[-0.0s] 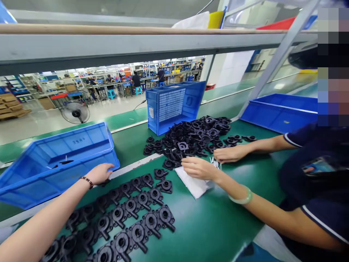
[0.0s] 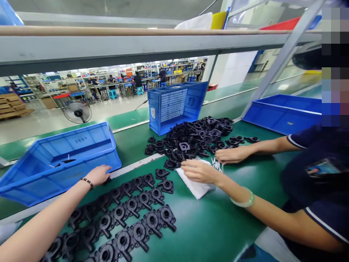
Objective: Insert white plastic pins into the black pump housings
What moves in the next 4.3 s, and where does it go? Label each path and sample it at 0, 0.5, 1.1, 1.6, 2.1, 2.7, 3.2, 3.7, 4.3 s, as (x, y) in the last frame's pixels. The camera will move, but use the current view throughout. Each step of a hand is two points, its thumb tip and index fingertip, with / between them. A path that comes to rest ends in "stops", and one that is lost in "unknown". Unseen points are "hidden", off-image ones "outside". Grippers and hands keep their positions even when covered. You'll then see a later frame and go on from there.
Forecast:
black pump housing: hidden (95, 182) outside outside outside outside outside outside outside
left hand: (115, 175)/(115, 170) (95, 187)/(98, 175) outside outside outside outside outside outside outside
right hand: (188, 166)/(189, 172) (172, 181)/(172, 192) outside outside outside outside outside outside outside

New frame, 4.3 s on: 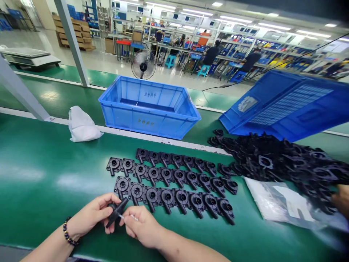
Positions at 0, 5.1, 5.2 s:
left hand: (115, 208)/(119, 206) (115, 172)/(121, 166) (115, 175)/(121, 168)

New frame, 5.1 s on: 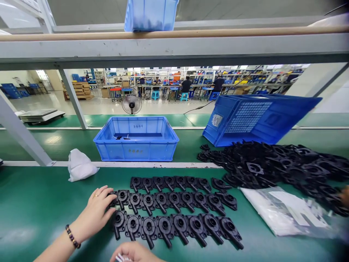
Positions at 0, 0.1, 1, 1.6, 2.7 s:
bunch of white plastic pins: hidden hidden (125, 244) (123, 244) (124, 256)
left hand: (112, 206)/(118, 199) (112, 209)/(118, 201) (121, 239)/(119, 248) (118, 236)/(116, 244) (108, 206)/(111, 209)

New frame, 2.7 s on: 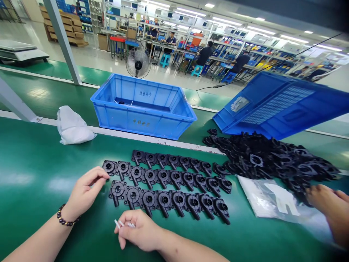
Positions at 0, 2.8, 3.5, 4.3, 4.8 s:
black pump housing: (109, 167) (105, 170) (119, 201) (122, 200) (120, 197)
bunch of white plastic pins: (122, 224) (126, 209) (129, 208) (130, 209) (128, 205)
left hand: (106, 179)/(109, 182) (103, 166)/(105, 166) (120, 192)/(117, 198) (122, 194)/(122, 197) (116, 188)/(117, 189)
right hand: (116, 231)/(116, 233) (124, 213)/(119, 216) (125, 210)/(123, 214) (125, 209)/(125, 213) (130, 202)/(126, 210)

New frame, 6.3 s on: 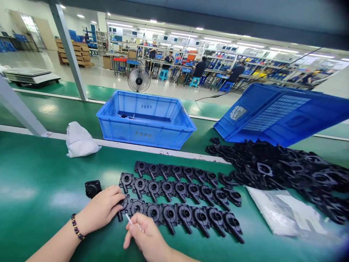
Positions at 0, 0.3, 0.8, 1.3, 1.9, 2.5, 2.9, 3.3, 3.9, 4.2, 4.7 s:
black pump housing: (122, 203) (120, 200) (122, 210) (123, 213) (126, 218) (111, 194) (112, 192) (96, 174) (92, 172) stops
black pump housing: (127, 180) (127, 180) (127, 180) (127, 180) (127, 180) (127, 180) (127, 180) (127, 180) (123, 186) (114, 196) (116, 198)
bunch of white plastic pins: (130, 221) (130, 217) (128, 218) (129, 220) (128, 224) (137, 228) (136, 229) (133, 231) (128, 234) (131, 226) (130, 221)
left hand: (119, 203)/(125, 201) (116, 195)/(118, 197) (123, 203)/(124, 207) (125, 208)/(124, 210) (125, 212)/(124, 214) (111, 199)/(108, 195) (112, 195)/(115, 187) (95, 184)/(108, 172) (118, 199)/(126, 192) (116, 197)/(119, 189) (117, 193)/(114, 195)
right hand: (129, 223)/(129, 230) (130, 221)/(127, 235) (131, 221)/(132, 240) (129, 224)/(134, 240) (125, 227)/(134, 243) (123, 227)/(126, 234) (123, 232)/(126, 236) (125, 241)/(122, 230) (122, 238)/(117, 239) (127, 226)/(126, 230) (130, 221)/(128, 229)

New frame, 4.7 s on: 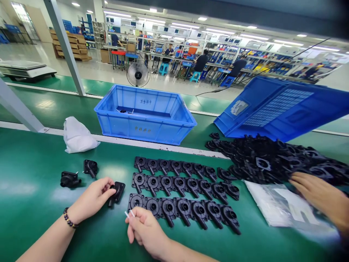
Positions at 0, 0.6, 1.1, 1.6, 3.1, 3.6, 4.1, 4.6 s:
black pump housing: (116, 193) (119, 213) (122, 213) (109, 189) (106, 165) stops
black pump housing: (136, 203) (136, 203) (136, 203) (136, 203) (120, 202) (120, 198) (122, 201) (124, 208)
left hand: (116, 188)/(113, 190) (123, 202)/(120, 204) (122, 206)/(119, 207) (108, 192)/(107, 190) (121, 202)/(121, 198) (123, 188)/(117, 196) (124, 191)/(118, 199) (126, 199)/(122, 203)
right hand: (130, 215)/(128, 222) (128, 217)/(130, 222) (130, 215)/(128, 224) (131, 216)/(126, 224) (130, 217)/(130, 223) (129, 215)/(131, 219) (127, 221)/(130, 223) (132, 210)/(134, 211)

